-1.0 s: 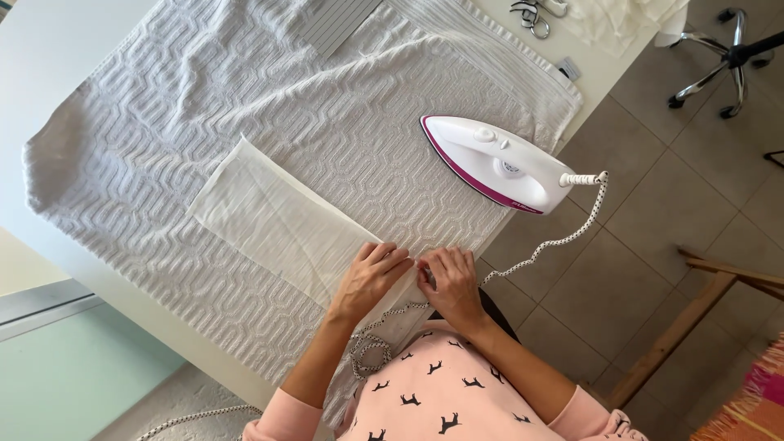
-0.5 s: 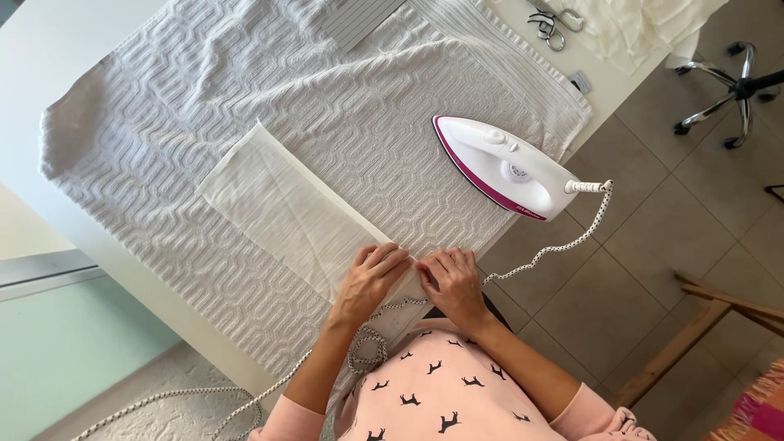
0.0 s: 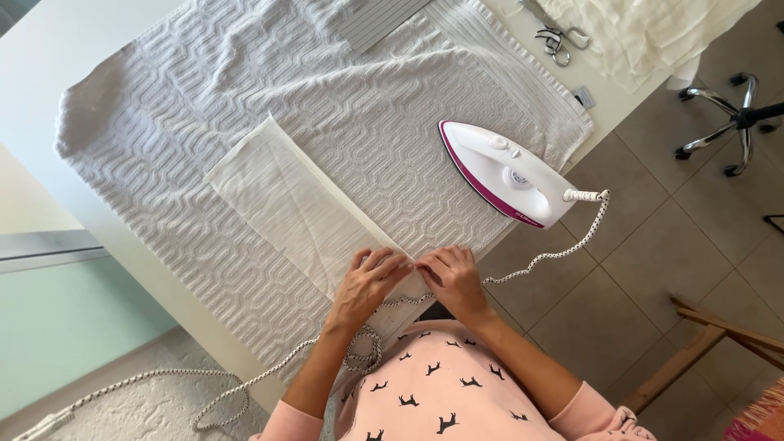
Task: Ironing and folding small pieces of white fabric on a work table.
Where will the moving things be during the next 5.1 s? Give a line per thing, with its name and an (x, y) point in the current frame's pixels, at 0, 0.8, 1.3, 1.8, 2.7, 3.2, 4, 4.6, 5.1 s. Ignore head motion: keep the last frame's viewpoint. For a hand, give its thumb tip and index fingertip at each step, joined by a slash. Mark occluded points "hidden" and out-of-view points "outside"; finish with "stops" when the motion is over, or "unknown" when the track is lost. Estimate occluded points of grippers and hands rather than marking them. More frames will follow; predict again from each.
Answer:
white and magenta iron: (506, 174) (500, 177) (473, 283) (470, 287) (454, 278) (439, 269) (439, 263) (437, 264) (430, 256)
left hand: (400, 271)/(408, 271) (390, 272)/(406, 274) (395, 268)/(406, 272) (379, 239)/(366, 239) (359, 208)/(353, 212) (340, 200)/(335, 201) (277, 106)/(266, 127) (284, 124)/(269, 122) (277, 121)/(265, 121)
right hand: (417, 267)/(417, 266) (491, 177)/(514, 174) (467, 304)/(487, 293) (460, 307)/(482, 299) (440, 295)/(460, 288) (424, 281)/(447, 278) (421, 278)/(444, 274) (419, 276)/(443, 272) (413, 267)/(436, 265)

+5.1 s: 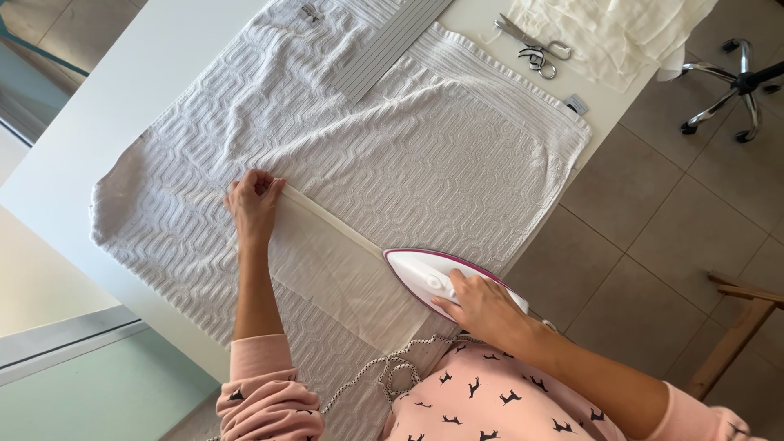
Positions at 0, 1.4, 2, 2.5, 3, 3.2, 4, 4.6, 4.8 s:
white and magenta iron: (451, 285) (448, 280) (464, 290) (463, 293) (425, 272) (427, 271) (438, 281) (401, 258) (412, 264)
left hand: (284, 180)/(274, 182) (279, 183)/(260, 173) (391, 241)/(372, 209) (376, 234)/(359, 202) (333, 214)/(315, 185) (332, 214)/(314, 186) (332, 214)/(314, 185) (321, 215)/(301, 187) (327, 212)/(299, 187)
right hand: (436, 300)/(458, 292) (435, 291)/(459, 285) (454, 305)/(479, 298) (451, 308)/(476, 302) (411, 286)/(437, 276) (408, 282)/(435, 273) (423, 290)/(449, 284) (384, 264)/(414, 256) (394, 270)/(423, 261)

